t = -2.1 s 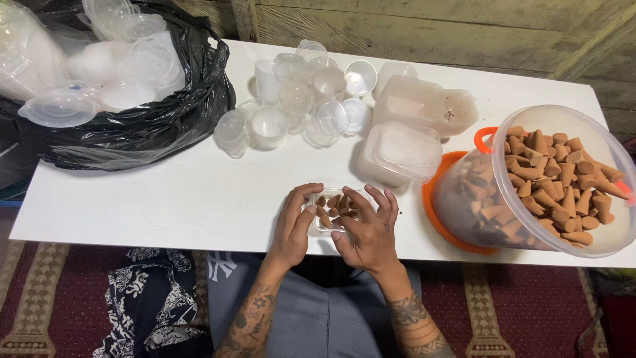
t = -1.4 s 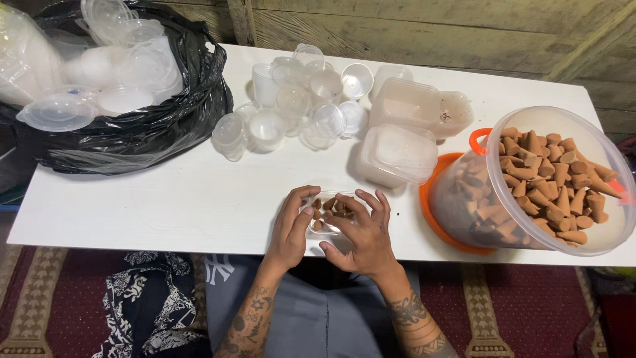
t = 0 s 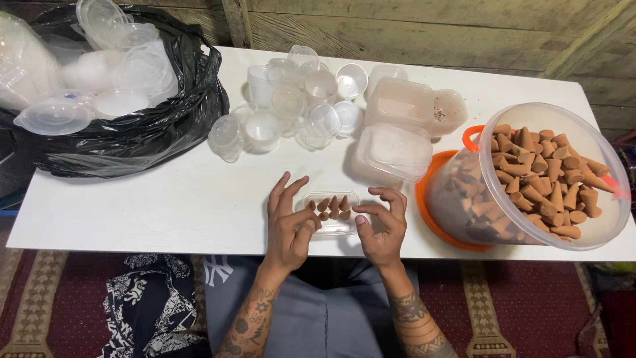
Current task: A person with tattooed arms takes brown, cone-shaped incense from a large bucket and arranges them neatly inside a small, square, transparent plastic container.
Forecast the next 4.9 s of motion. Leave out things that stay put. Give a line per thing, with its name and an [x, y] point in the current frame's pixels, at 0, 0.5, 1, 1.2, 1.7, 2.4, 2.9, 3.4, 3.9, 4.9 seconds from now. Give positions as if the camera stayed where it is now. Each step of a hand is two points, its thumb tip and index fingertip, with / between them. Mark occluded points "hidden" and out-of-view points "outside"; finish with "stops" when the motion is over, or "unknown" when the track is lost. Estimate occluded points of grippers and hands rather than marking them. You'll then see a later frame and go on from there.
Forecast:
left hand: [309, 224]/[316, 231] [313, 220]/[324, 208] [314, 216]/[324, 209] [311, 213]/[320, 207] [322, 221]/[325, 211] [325, 214]/[326, 210] [318, 216]/[331, 216] [323, 217]/[328, 206] [322, 217]/[324, 213] [323, 215]/[322, 213]
right hand: [358, 216]/[355, 210] [327, 223]/[337, 193] [326, 225]/[336, 196] [322, 241]/[331, 208] [347, 215]/[343, 204] [344, 210]/[343, 203] [354, 208]/[347, 202] [352, 212]/[349, 202] stops

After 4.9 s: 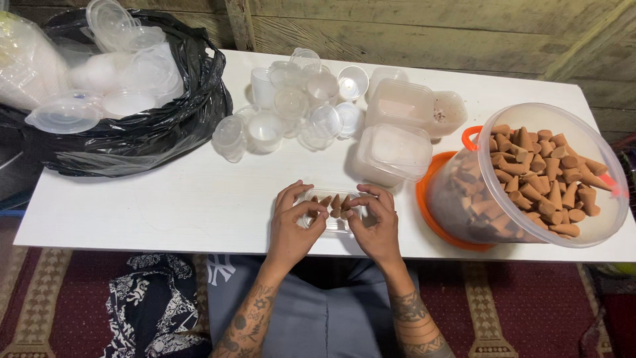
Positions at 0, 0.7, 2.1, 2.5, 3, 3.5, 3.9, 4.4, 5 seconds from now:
left hand: [325, 214]/[324, 212] [322, 209]/[313, 183] [334, 222]/[329, 210] [331, 225]/[328, 214] [334, 219]/[330, 214] [335, 213]/[333, 206] [318, 206]/[323, 202] [327, 215]/[331, 201] [331, 221]/[337, 200]
right hand: [349, 211]/[350, 204] [348, 213]/[349, 204] [351, 212]/[347, 204] [357, 208]/[350, 204] [351, 213]/[347, 207] [351, 214]/[348, 207] [364, 212]/[351, 207] [350, 212]/[349, 205] [356, 206]/[344, 197]

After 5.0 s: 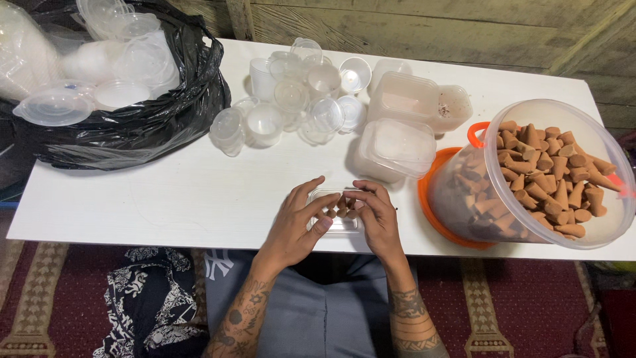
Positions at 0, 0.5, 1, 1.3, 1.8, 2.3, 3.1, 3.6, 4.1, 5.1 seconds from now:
left hand: [332, 218]/[338, 196] [331, 217]/[338, 196] [328, 217]/[337, 196] [327, 218]/[336, 196] [322, 223]/[335, 193] [324, 223]/[329, 186] [322, 208]/[318, 180] [383, 186]/[388, 203] [573, 141]/[571, 132] [490, 184]/[505, 172]
right hand: [357, 203]/[345, 193] [357, 203]/[346, 194] [357, 201]/[346, 193] [357, 200]/[346, 193] [357, 200]/[346, 193] [357, 200]/[346, 193] [367, 192]/[362, 182] [431, 235]/[425, 238] outside [565, 198]/[573, 194]

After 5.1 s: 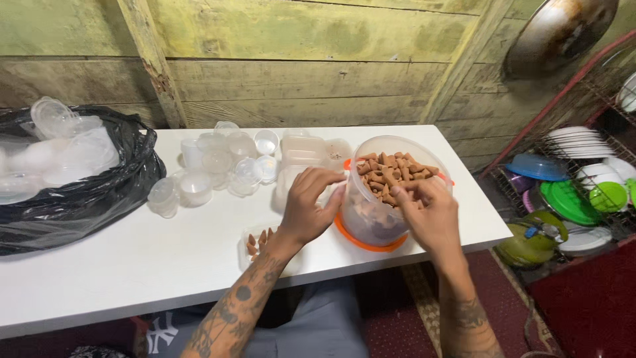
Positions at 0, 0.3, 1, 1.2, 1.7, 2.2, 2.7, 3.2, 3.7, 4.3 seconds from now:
brown incense cone: [405, 190] [284, 256] [263, 240] [264, 241] [269, 250] [263, 252] stops
left hand: [343, 188]/[347, 178] [260, 239]/[259, 231] [252, 243]/[252, 233] [253, 243]/[253, 233] [242, 244]/[251, 236] [254, 240]/[258, 231] [251, 240]/[256, 231] [244, 236]/[255, 230] [268, 266]/[255, 222] [263, 265]/[253, 225]
right hand: [394, 190]/[400, 187] [290, 262]/[292, 264] [265, 241]/[267, 234] [266, 239]/[267, 235] [270, 244]/[273, 240] [267, 248]/[268, 244] [267, 249]/[267, 243] [272, 242]/[270, 240] [276, 233]/[278, 212] [280, 230]/[279, 214]

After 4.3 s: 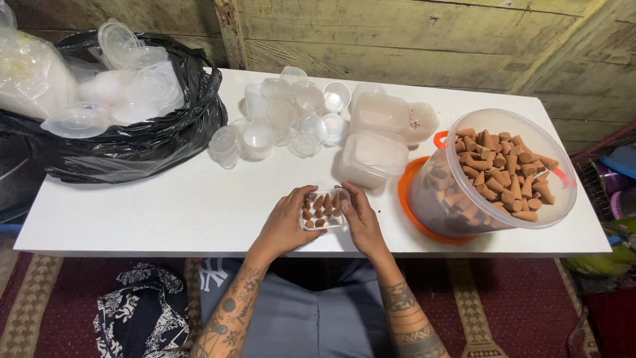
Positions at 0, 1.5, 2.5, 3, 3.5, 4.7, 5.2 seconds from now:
left hand: [322, 235]/[316, 190] [323, 217]/[324, 191] [320, 217]/[321, 197] [313, 208]/[314, 194] [314, 212]/[316, 202] [316, 215]/[310, 214] [327, 227]/[321, 195]
right hand: [345, 201]/[344, 182] [326, 221]/[329, 195] [327, 221]/[336, 192] [326, 222]/[335, 194] [327, 224]/[331, 201] [344, 207]/[348, 185] [335, 215]/[333, 199]

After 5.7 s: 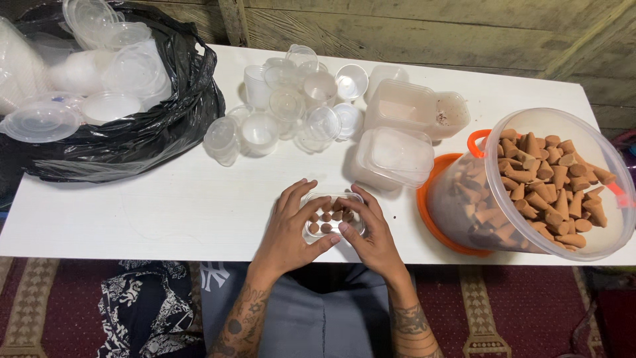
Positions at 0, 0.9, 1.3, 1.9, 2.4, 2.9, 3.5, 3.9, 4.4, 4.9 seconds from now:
left hand: [340, 238]/[329, 201] [331, 235]/[330, 202] [323, 224]/[324, 199] [336, 234]/[336, 197] [331, 234]/[333, 201] [332, 234]/[335, 205] [329, 232]/[332, 202] [327, 231]/[329, 202] [320, 231]/[328, 209] [322, 230]/[328, 217]
right hand: [338, 226]/[340, 199] [360, 215]/[340, 200] [356, 215]/[340, 197] [354, 217]/[342, 195] [350, 219]/[337, 203] [345, 221]/[334, 204] [348, 222]/[340, 199] [350, 219]/[341, 196] [350, 221]/[340, 203] [346, 223]/[338, 207]

